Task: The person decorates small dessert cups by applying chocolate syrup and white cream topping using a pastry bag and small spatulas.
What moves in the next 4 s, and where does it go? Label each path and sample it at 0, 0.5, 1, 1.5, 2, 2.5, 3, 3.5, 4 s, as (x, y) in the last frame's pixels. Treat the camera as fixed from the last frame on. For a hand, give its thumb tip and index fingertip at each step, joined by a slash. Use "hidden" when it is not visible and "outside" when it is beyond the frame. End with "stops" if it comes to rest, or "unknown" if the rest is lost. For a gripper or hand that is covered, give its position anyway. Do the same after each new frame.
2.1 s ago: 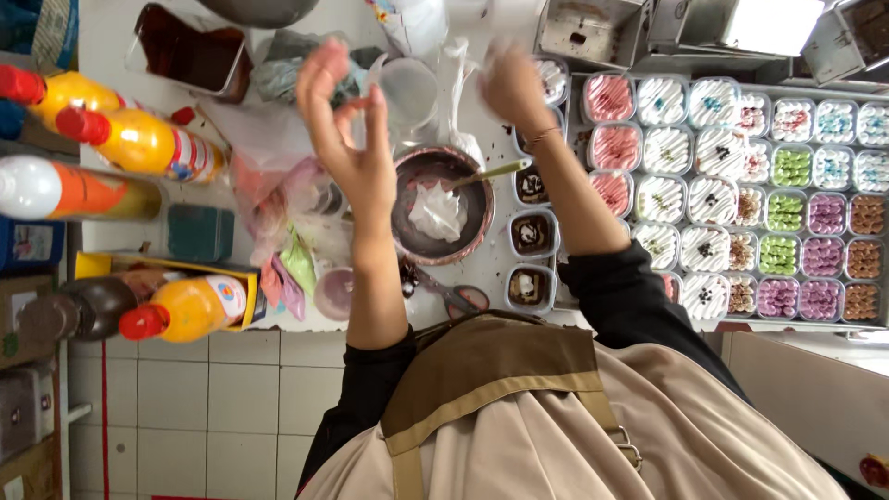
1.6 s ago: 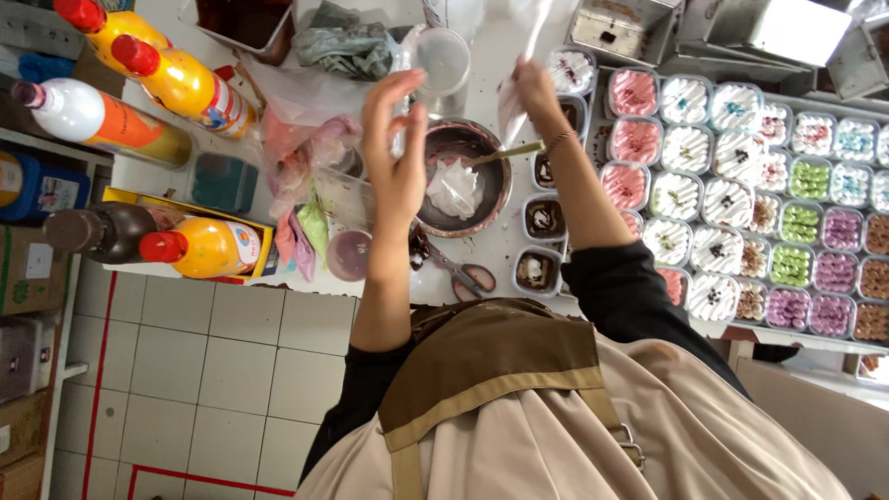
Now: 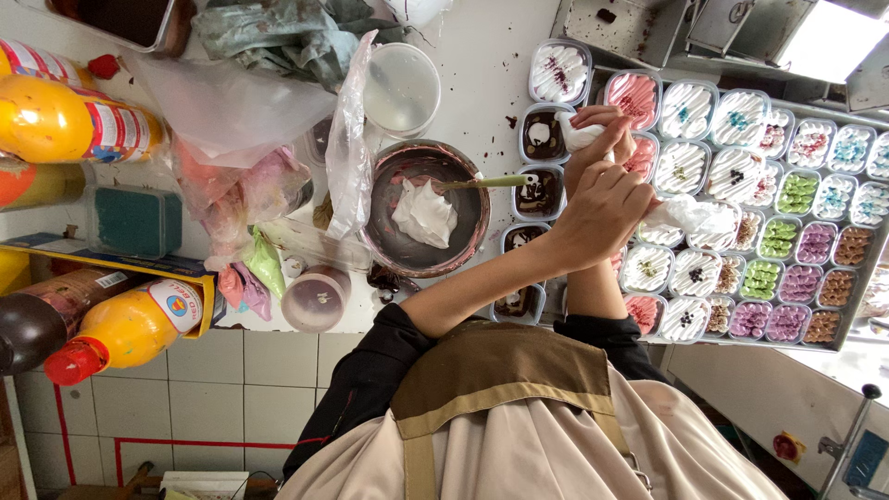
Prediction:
white cream piping bag: (621, 169) (605, 157) (599, 155) (606, 153) (607, 143) (628, 207) (605, 225) (594, 219) (592, 225)
left hand: (595, 133)/(574, 127) (632, 169)/(617, 169) (644, 181)/(634, 174) (650, 177)/(640, 169) (648, 167)/(637, 165) (685, 246)/(671, 242) (656, 264)/(640, 250) (640, 253)/(628, 242) (638, 260)/(627, 251)
right hand: (582, 75)/(561, 82) (587, 89)/(558, 106) (595, 100)/(559, 126) (601, 108)/(568, 128) (609, 118)/(574, 130) (639, 161)/(599, 157) (605, 181)/(566, 183) (592, 172)/(550, 183) (601, 183)/(561, 188)

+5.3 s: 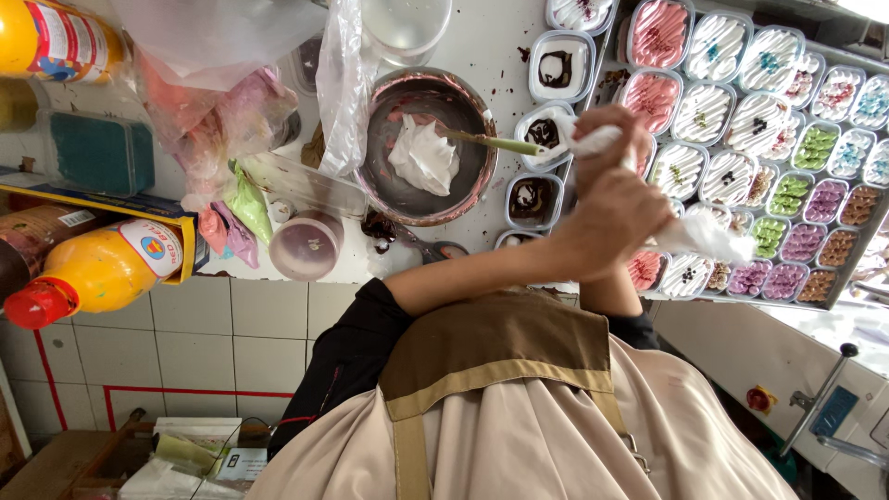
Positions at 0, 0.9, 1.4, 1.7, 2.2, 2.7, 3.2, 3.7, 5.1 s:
white cream piping bag: (636, 183) (590, 276) (571, 289) (576, 290) (592, 286) (593, 302) (583, 341) (561, 326) (558, 331)
left hand: (663, 214)/(663, 207) (646, 340)/(638, 319) (623, 341)/(618, 324) (621, 343)/(623, 329) (626, 340)/(625, 327) (636, 362)/(632, 349) (640, 414)/(632, 400) (619, 389)/(605, 377) (619, 391)/(605, 377)
right hand: (648, 159)/(608, 149) (593, 228)/(556, 227) (565, 236)/(531, 251) (568, 241)/(533, 256) (585, 242)/(551, 250) (591, 252)/(560, 253) (581, 283)/(550, 293) (557, 274)/(525, 284) (538, 286)/(525, 304)

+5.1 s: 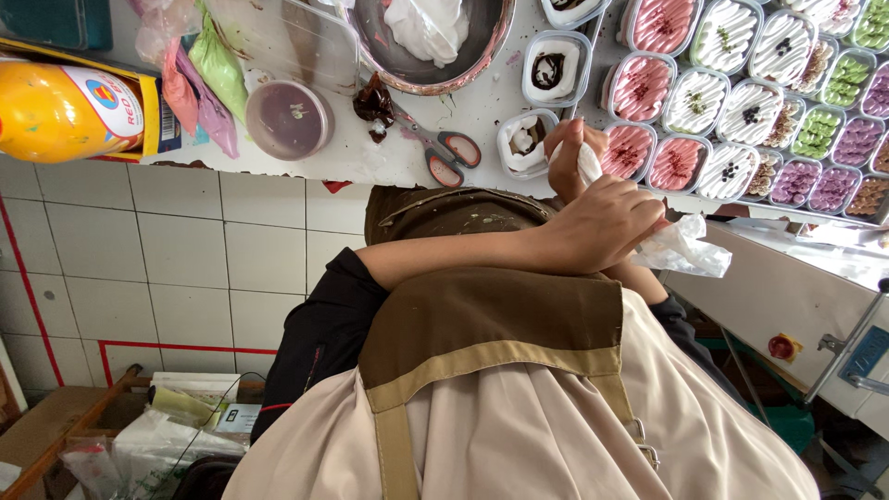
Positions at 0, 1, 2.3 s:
white cream piping bag: (594, 174) (593, 175) (679, 85)
left hand: (664, 229)/(647, 220) (649, 287)/(641, 231) (740, 160)/(722, 152)
right hand: (574, 119)/(554, 157) (587, 113)/(554, 153) outside/(635, 30)

